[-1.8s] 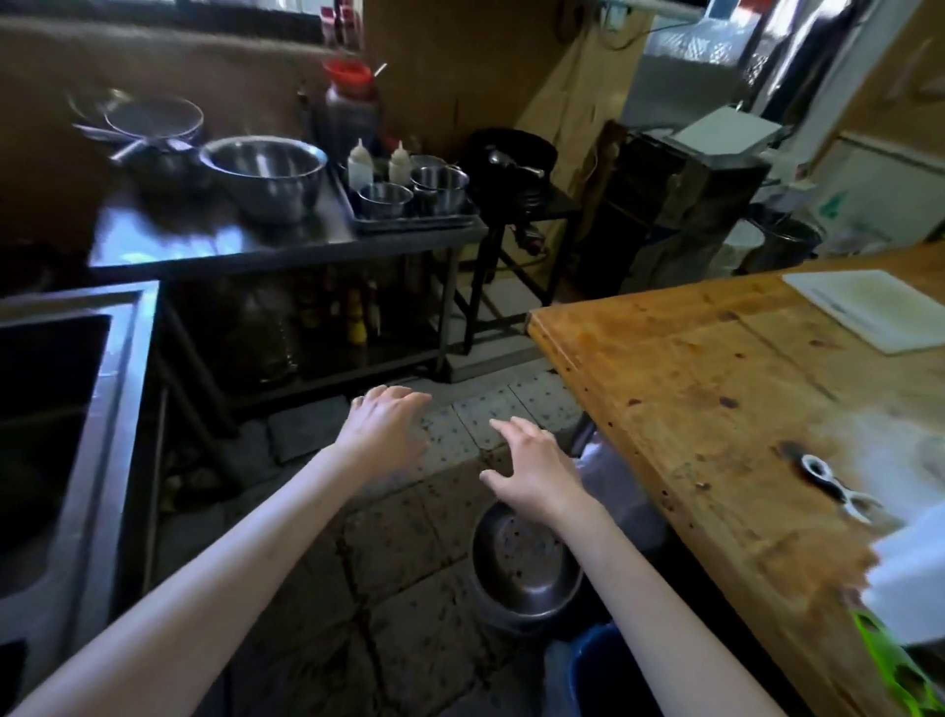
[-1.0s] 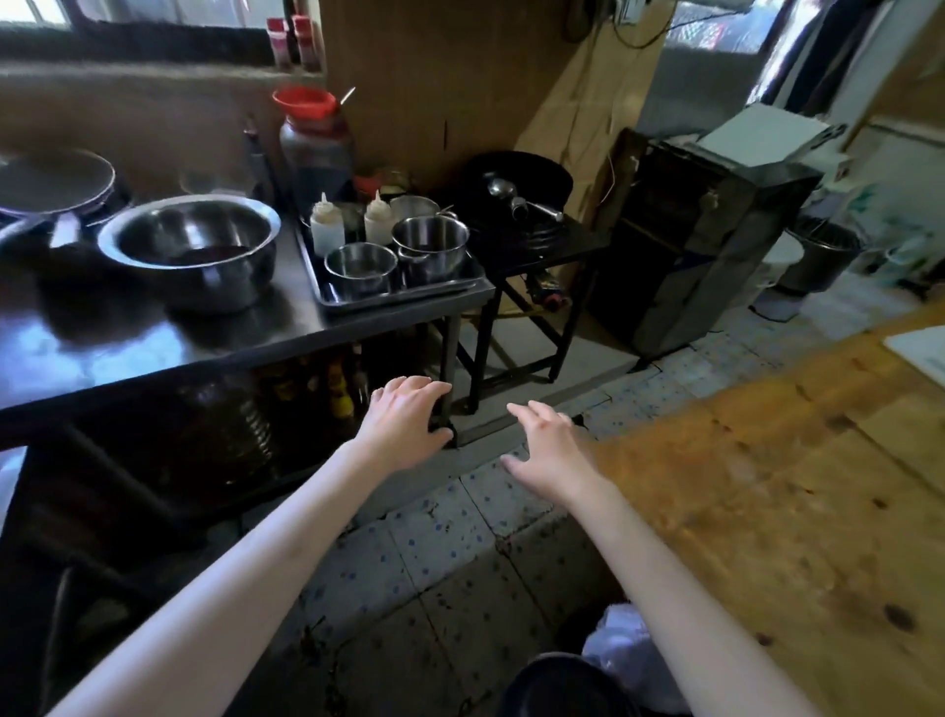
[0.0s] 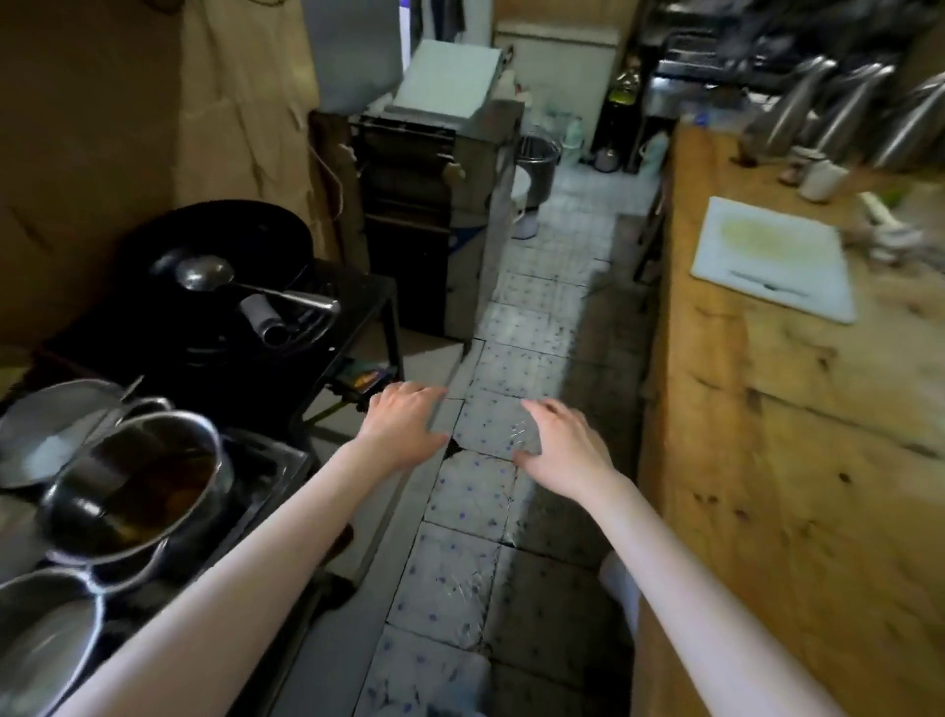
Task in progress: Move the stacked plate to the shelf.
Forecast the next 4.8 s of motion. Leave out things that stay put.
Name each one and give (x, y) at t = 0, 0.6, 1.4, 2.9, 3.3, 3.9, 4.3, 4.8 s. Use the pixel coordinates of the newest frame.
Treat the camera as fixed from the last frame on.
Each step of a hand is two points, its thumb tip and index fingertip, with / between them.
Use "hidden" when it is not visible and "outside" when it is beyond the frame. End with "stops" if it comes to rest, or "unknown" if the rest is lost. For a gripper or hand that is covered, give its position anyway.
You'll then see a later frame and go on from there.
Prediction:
left hand: (449, 429)/(442, 380) (524, 281)/(524, 255) (594, 180)/(598, 164) (630, 98)/(633, 90) (629, 89)/(631, 82) (634, 77)/(639, 73) (656, 74)/(661, 71) (683, 69)/(691, 67)
right hand: (509, 450)/(522, 391) (570, 294)/(585, 263) (625, 193)/(642, 173) (648, 100)/(657, 89) (644, 91)/(651, 82) (648, 78)/(657, 72) (670, 76)/(679, 72) (695, 70)/(708, 65)

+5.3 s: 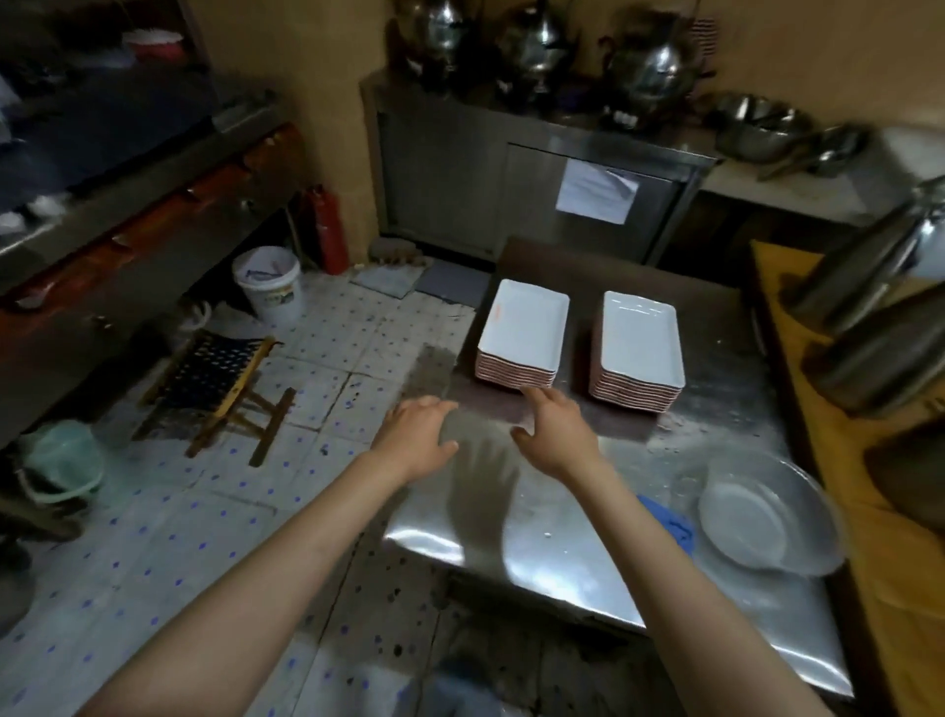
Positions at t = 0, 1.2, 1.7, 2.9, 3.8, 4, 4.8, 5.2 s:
stack of rectangular red-and-white plates: (523, 334) (526, 333) (525, 337) (623, 394) outside outside outside hidden
left hand: (458, 439)/(455, 395) (510, 347)/(494, 323) (508, 342)/(495, 334) (590, 403)/(597, 367) outside outside unknown
right hand: (512, 427)/(525, 382) (533, 350)/(547, 327) (533, 350)/(544, 331) (613, 424)/(654, 401) outside outside outside unknown

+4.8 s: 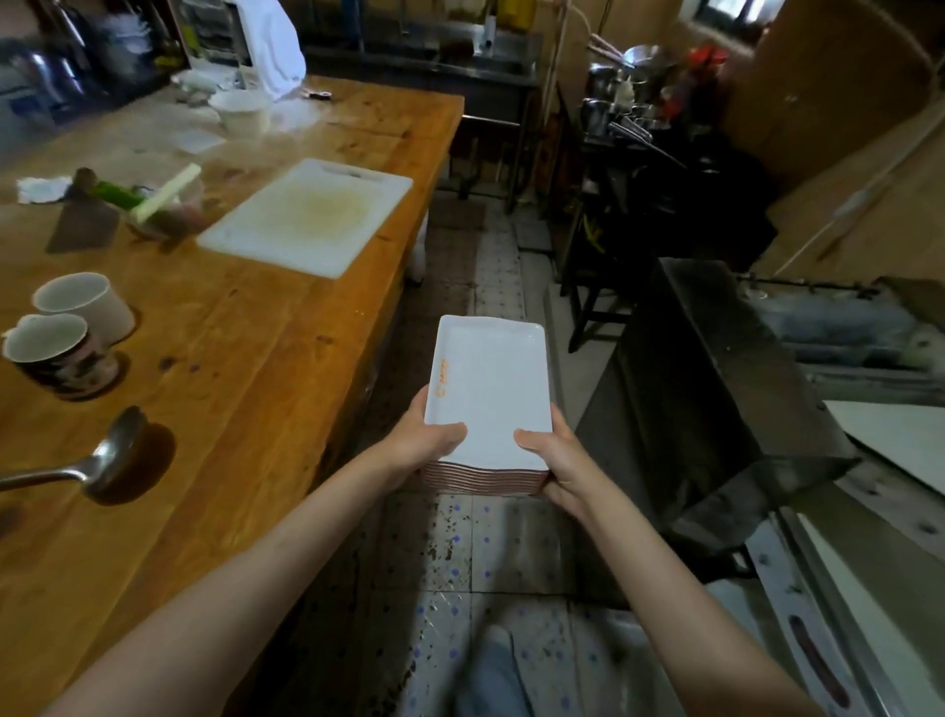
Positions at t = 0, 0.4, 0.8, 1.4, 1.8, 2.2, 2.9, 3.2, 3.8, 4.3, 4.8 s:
stack of rectangular red-and-white plates: (489, 401) (525, 295) (515, 230) (523, 168) (527, 144) (512, 117) (509, 90) (503, 77) (484, 60) (460, 50) (416, 41)
left hand: (496, 431)/(479, 387) (531, 301)/(504, 287) (514, 231)/(492, 228) (517, 174)/(502, 168) (521, 148)/(508, 145) (506, 121)/(495, 120) (503, 96)/(495, 97) (498, 85)/(490, 87) (480, 65)/(471, 69) (461, 57)/(453, 53) (423, 41)/(410, 43)
right hand: (507, 434)/(522, 392) (539, 323)/(546, 296) (528, 248)/(533, 231) (532, 173)/(535, 171) (537, 154)/(537, 144) (519, 123)/(521, 118) (515, 96)/(515, 85) (513, 79)/(510, 72) (492, 55)/(488, 58) (471, 48)/(462, 50) (426, 44)/(417, 44)

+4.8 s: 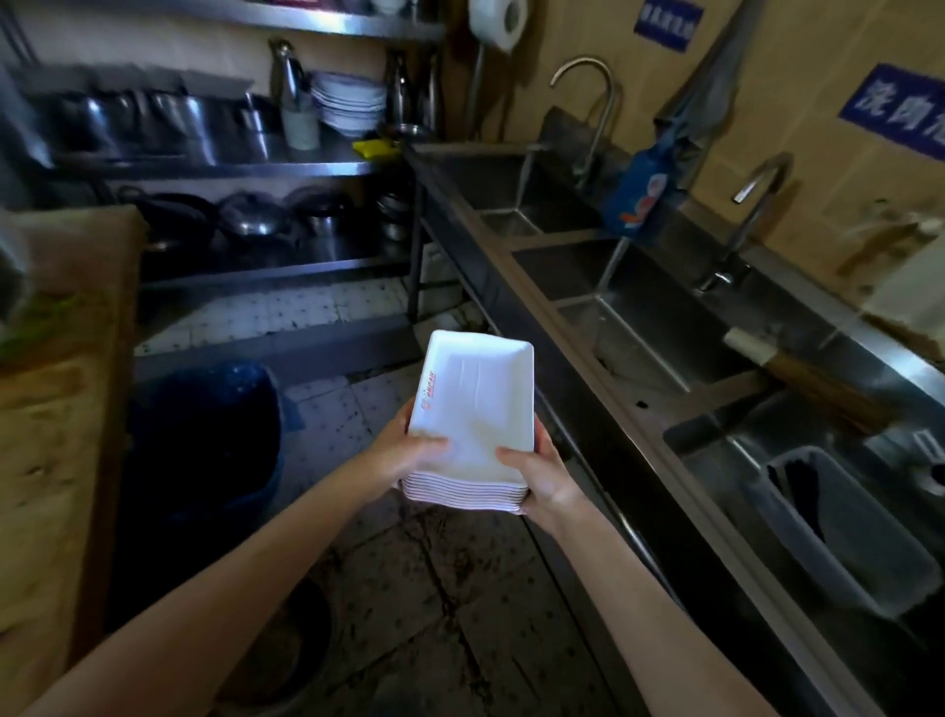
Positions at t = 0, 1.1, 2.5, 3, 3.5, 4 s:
stack of rectangular red-and-white plates: (471, 417) (361, 212) (260, 26) outside outside outside
left hand: (458, 449)/(455, 405) (359, 221)/(331, 215) (257, 20)/(244, 25) outside outside outside
right hand: (484, 454)/(503, 409) (380, 224)/(383, 208) (277, 41)/(274, 26) outside outside outside

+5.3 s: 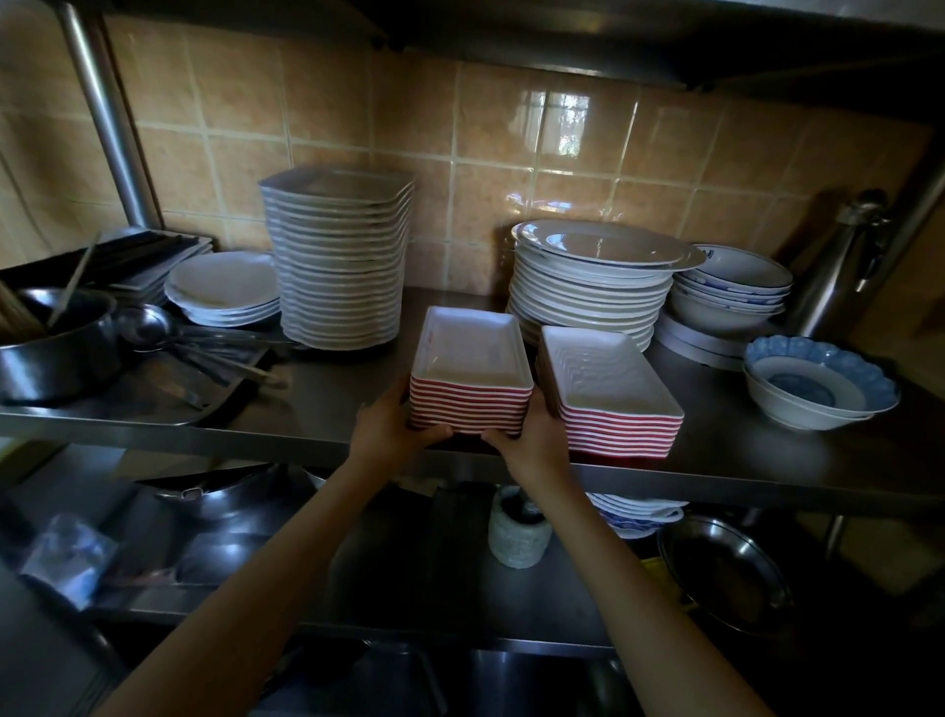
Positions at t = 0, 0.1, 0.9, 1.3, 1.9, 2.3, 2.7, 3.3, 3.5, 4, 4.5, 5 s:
left hand: (454, 424)/(422, 374) (451, 427)/(422, 374) (301, 601)/(292, 561) outside unknown
right hand: (482, 429)/(520, 379) (487, 434)/(522, 381) (413, 580)/(423, 521) outside/(283, 668) unknown

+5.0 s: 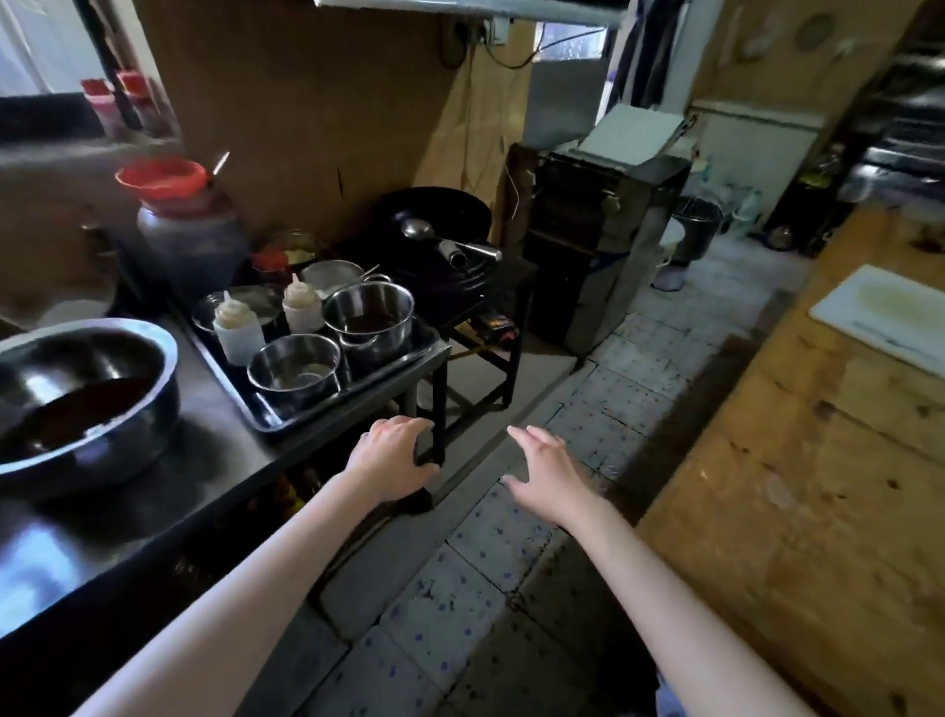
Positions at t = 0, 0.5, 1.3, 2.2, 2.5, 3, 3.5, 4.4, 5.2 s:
left hand: (438, 464)/(431, 416) (515, 379)/(520, 346) (615, 274)/(623, 258) (714, 227)/(718, 217) (719, 211)/(723, 202) (747, 200)/(753, 193) (773, 185)/(776, 178) (817, 168)/(822, 164) (871, 165)/(881, 163)
right hand: (502, 473)/(510, 421) (572, 388)/(593, 352) (650, 284)/(672, 261) (739, 233)/(756, 217) (741, 214)/(757, 201) (768, 203)/(784, 193) (801, 185)/(813, 174) (836, 172)/(852, 165) (886, 170)/(906, 166)

